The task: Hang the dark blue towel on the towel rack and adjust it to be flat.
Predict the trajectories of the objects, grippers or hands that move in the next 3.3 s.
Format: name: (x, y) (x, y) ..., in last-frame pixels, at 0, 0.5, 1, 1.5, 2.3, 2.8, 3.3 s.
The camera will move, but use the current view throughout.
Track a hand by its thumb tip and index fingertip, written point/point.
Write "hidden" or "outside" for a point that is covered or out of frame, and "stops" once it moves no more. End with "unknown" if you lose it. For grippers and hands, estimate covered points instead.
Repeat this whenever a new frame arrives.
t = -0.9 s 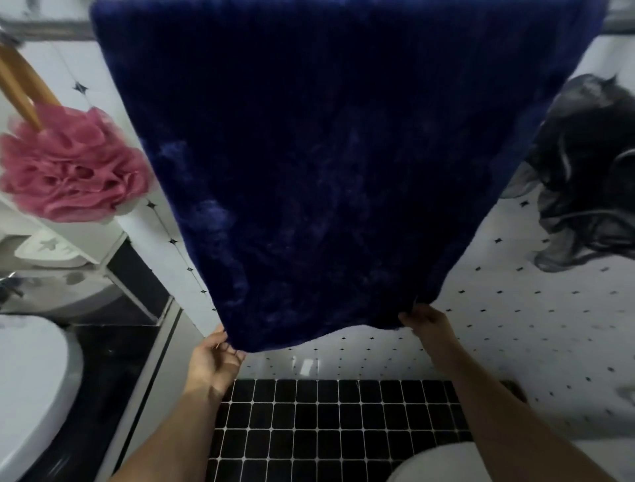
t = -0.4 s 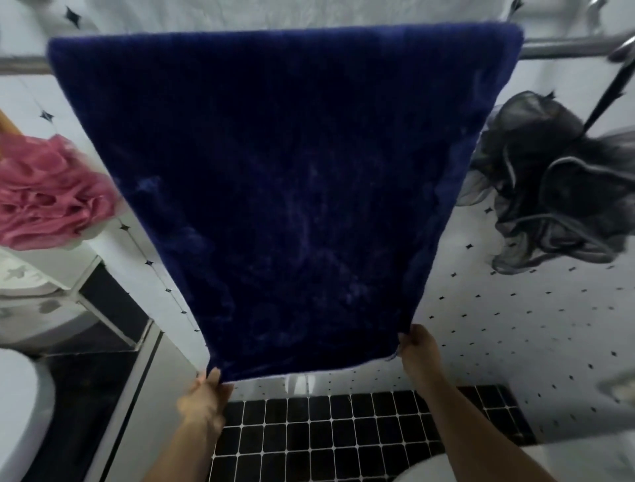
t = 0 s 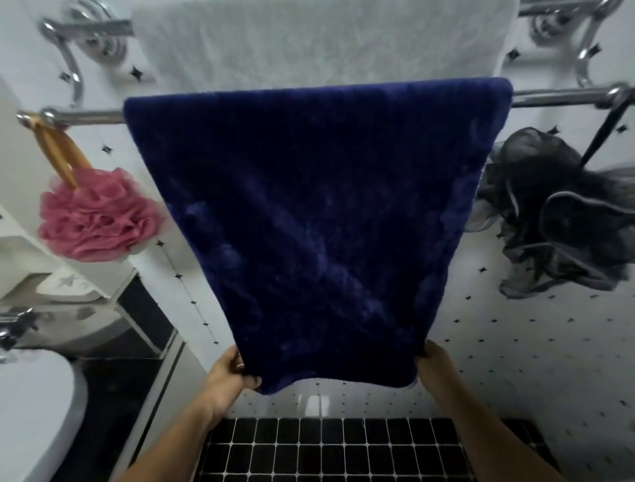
dark blue towel: (322, 234) (331, 234) (327, 244) (302, 252) (307, 244) (308, 246) (317, 240)
left hand: (255, 387)/(255, 355) (267, 326)/(258, 305) (241, 263)/(236, 249) (227, 220)/(215, 199) (190, 146)/(187, 139) (158, 122)/(156, 132) (186, 156)/(191, 160)
right hand: (415, 359)/(407, 356) (402, 363)/(401, 364) (247, 232)/(245, 228) (270, 90)/(274, 91) (490, 109)/(500, 113) (483, 113)/(495, 134) (476, 139)/(478, 153)

